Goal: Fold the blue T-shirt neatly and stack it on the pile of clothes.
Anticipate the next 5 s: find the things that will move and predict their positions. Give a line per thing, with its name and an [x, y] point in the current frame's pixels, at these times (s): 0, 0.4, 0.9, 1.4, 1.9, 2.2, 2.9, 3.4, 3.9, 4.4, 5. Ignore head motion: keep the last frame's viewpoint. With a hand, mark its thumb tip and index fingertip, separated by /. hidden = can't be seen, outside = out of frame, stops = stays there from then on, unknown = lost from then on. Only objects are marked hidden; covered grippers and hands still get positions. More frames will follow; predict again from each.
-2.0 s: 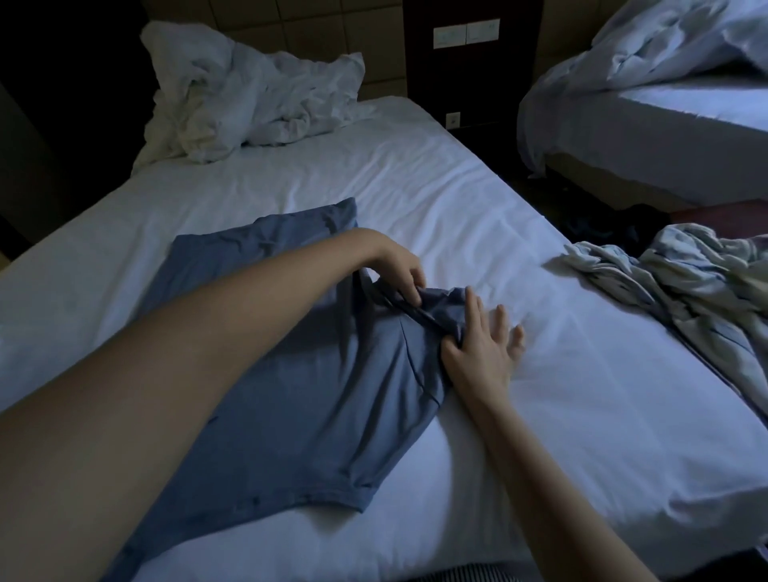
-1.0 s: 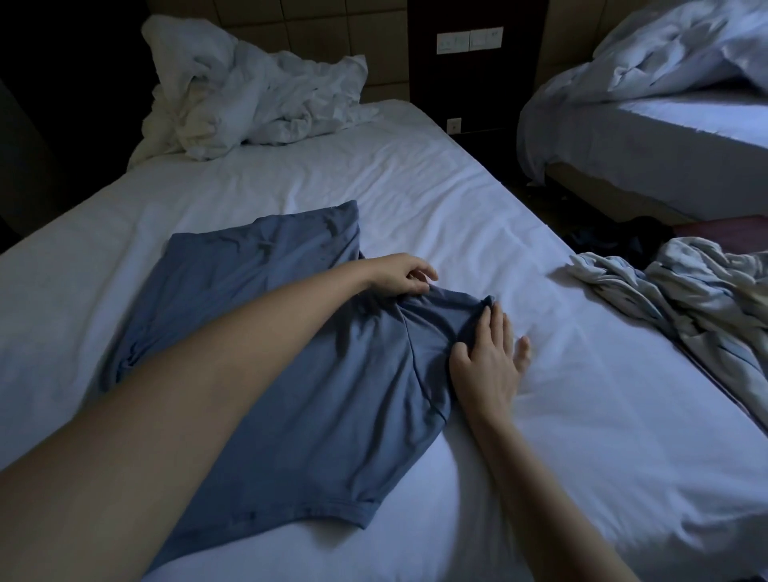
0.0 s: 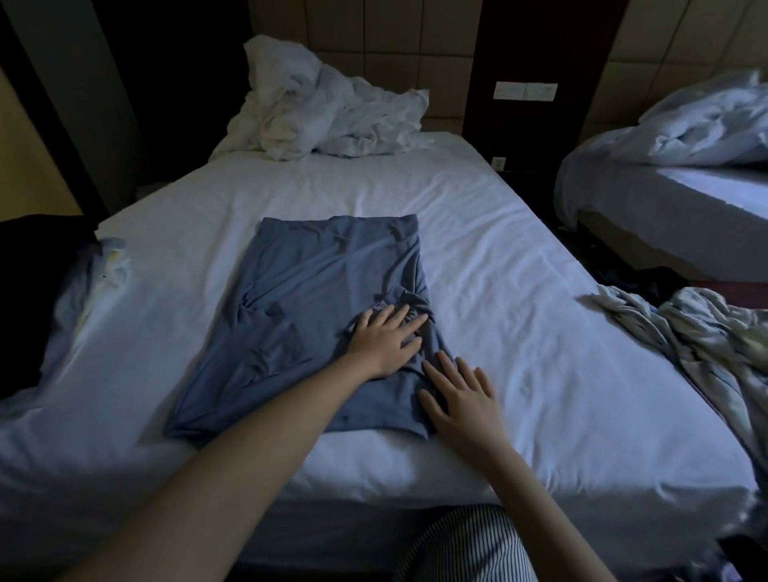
blue T-shirt: [324, 318] [317, 314] [309, 335] [310, 339] [273, 494] outside [322, 367] [338, 365] [334, 357] [335, 344] [321, 326]
left hand: [418, 337]/[423, 311] [376, 375]/[383, 346] [214, 471]/[246, 398] [192, 404]/[202, 412] [145, 494]/[96, 578] outside [200, 269]/[203, 283] [243, 281]/[238, 291] [209, 266]/[213, 271] [221, 258]/[219, 267] [196, 354]/[185, 350]
right hand: [421, 394]/[423, 352] [410, 398]/[411, 376] [420, 425]/[409, 386] [441, 398]/[440, 396] [459, 486]/[474, 520] [490, 569]/outside [402, 259]/[404, 273] [397, 271]/[398, 275] [428, 259]/[430, 266] [434, 258]/[444, 260] [435, 337]/[432, 362]

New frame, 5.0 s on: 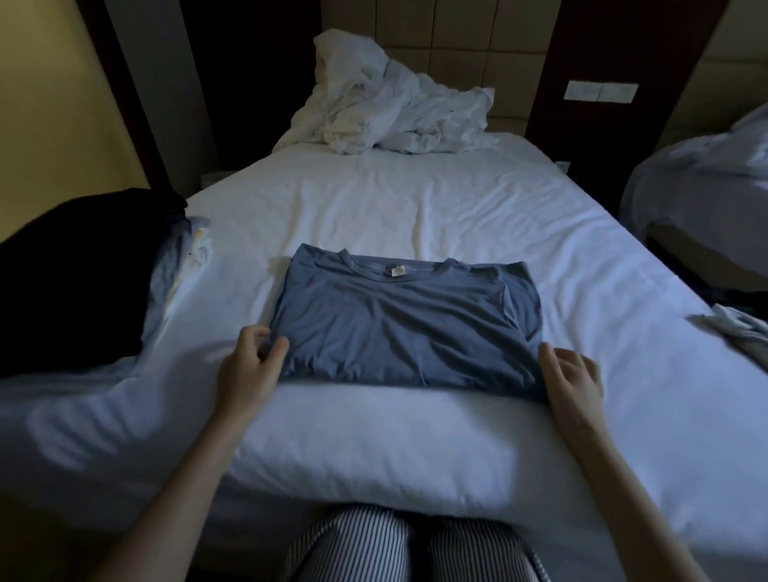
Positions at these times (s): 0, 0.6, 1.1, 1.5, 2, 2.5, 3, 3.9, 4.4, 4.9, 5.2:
blue T-shirt: [408, 322] [405, 341] [418, 350] [492, 361] [508, 346] [494, 352] [498, 349] [478, 348] [481, 345] [469, 356] [385, 338]
left hand: [281, 338]/[268, 333] [255, 355]/[249, 368] [277, 351]/[278, 335] [520, 326]/[515, 321] [511, 410]/[505, 363] [488, 308]/[477, 293] [488, 327]/[483, 304] [475, 323]/[471, 299] [436, 313]/[412, 297] [428, 318]/[430, 299] [346, 287]/[343, 264]
right hand: [535, 345]/[525, 372] [553, 377]/[562, 411] [575, 397]/[576, 415] [576, 411]/[577, 410] [562, 397]/[575, 423] [562, 410]/[571, 408] [570, 392]/[576, 368] [489, 306]/[491, 289] [514, 322]/[542, 331] [489, 310]/[499, 319] [416, 287]/[425, 292]

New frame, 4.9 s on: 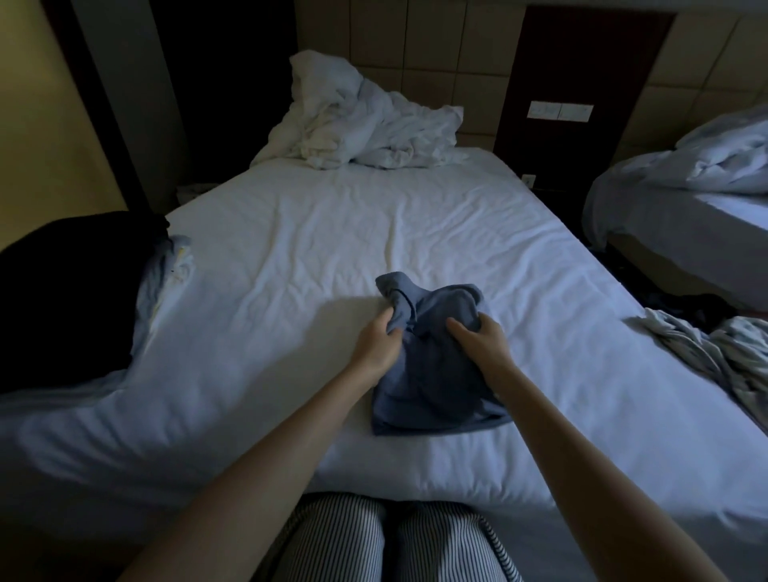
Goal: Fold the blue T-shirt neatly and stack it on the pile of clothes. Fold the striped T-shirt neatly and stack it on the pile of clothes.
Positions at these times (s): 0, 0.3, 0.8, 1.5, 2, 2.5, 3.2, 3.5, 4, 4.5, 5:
blue T-shirt: [432, 360] [377, 342] [234, 299] [134, 287] [113, 286] [120, 294] [126, 292] [121, 289] [113, 272] [113, 272] hidden
left hand: [396, 327]/[398, 309] [321, 302]/[318, 280] [117, 238]/[125, 218] [35, 275]/[10, 254] [22, 212]/[32, 209] [33, 242]/outside [55, 259]/[71, 248] [13, 259]/[37, 265] [270, 302]/[281, 296] [503, 370]/[508, 365] [675, 389]/[668, 381]
right hand: [449, 318]/[459, 326] [383, 300]/[392, 304] [192, 245]/[222, 222] [22, 336]/[51, 286] [18, 321]/[50, 279] [15, 298]/[29, 272] [31, 299]/[49, 271] [64, 306]/[62, 278] [302, 317]/[297, 305] [600, 382]/[588, 372] [709, 407]/[714, 394]

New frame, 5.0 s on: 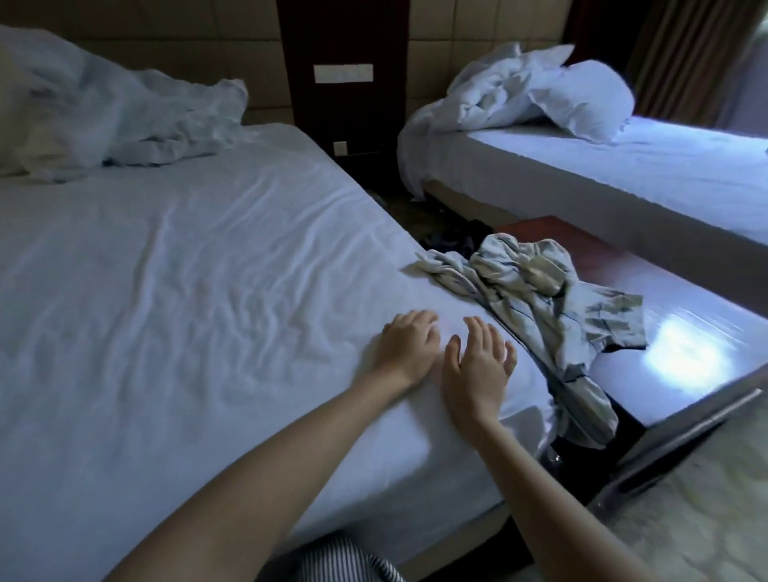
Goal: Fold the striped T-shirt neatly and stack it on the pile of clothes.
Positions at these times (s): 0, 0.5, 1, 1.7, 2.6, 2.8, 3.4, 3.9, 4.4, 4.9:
white striped T-shirt: [540, 306] [540, 306] [549, 305] [463, 308] [344, 403] [392, 383] [366, 435] [330, 421] [333, 395] [358, 428]
left hand: [434, 327]/[436, 319] [499, 287]/[499, 255] [471, 278]/[472, 279] [324, 315]/[325, 327] [229, 314]/[239, 305] [291, 357]/[289, 338] [278, 408]/[285, 387] [169, 251]/[177, 215] [177, 214]/[163, 164] [234, 257]/[206, 260]
right hand: [456, 336]/[467, 317] [462, 325]/[487, 304] [454, 325]/[483, 302] [428, 328]/[460, 295] [308, 329]/[312, 292] [360, 367]/[359, 343] [329, 399]/[337, 405] [397, 230]/[414, 227] [442, 231]/[428, 158] [437, 244]/[437, 242]

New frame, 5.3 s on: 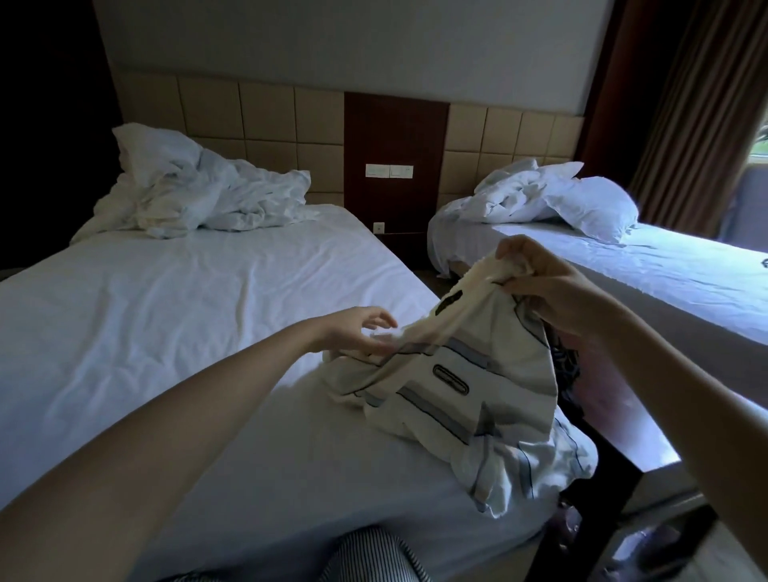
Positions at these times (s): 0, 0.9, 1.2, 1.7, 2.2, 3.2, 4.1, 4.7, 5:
white striped T-shirt: [468, 390] [455, 376] [456, 374] [464, 386] [467, 396] [214, 295] [217, 411] [208, 366] [208, 347]
left hand: [401, 348]/[399, 331] [373, 301]/[371, 288] [354, 313]/[362, 286] [345, 317]/[339, 313] [349, 365]/[343, 350] [28, 180]/[32, 156] [71, 399]/[24, 393] [46, 316]/[8, 296] [34, 288]/[24, 275]
right hand: [501, 288]/[497, 261] [500, 260]/[487, 243] [475, 287]/[488, 235] [523, 314]/[518, 250] [527, 326]/[514, 328] [277, 209]/[275, 190] [309, 379]/[322, 349] [314, 292]/[330, 249] [337, 245]/[337, 242]

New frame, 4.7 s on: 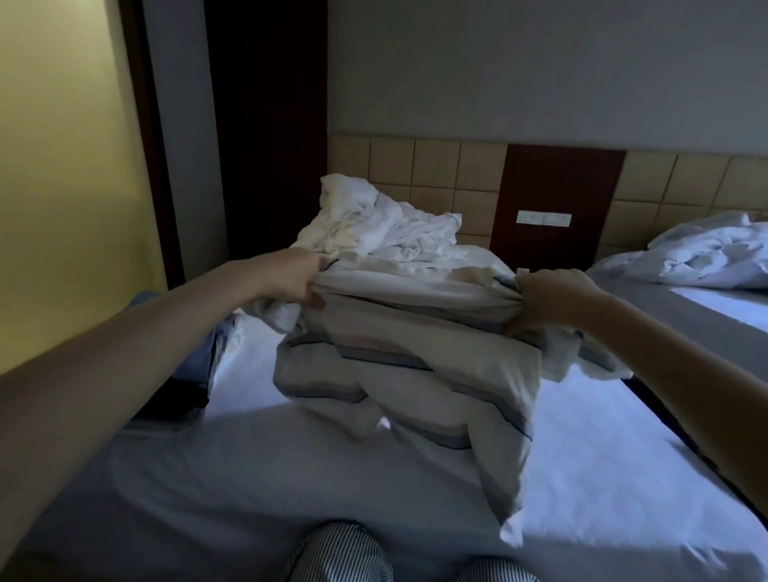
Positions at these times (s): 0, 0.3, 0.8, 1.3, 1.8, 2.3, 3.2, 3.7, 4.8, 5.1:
white striped T-shirt: [420, 360] [416, 346] [416, 390] [420, 377] [419, 247] [412, 314] [410, 335] [409, 336] [407, 338] [407, 345]
left hand: [327, 304]/[319, 288] [321, 285]/[317, 277] [310, 360]/[306, 352] [345, 332]/[339, 320] [363, 246]/[356, 232] [365, 341]/[356, 337] [345, 382]/[341, 374] [358, 357]/[352, 359] [332, 358]/[333, 367] [351, 385]/[352, 381]
right hand: [499, 321]/[515, 287] [524, 284]/[521, 282] [504, 345]/[510, 336] [488, 326]/[494, 320] [478, 249]/[479, 240] [448, 345]/[451, 343] [470, 401]/[476, 385] [470, 379]/[469, 379] [473, 376]/[478, 391] [466, 394]/[460, 390]

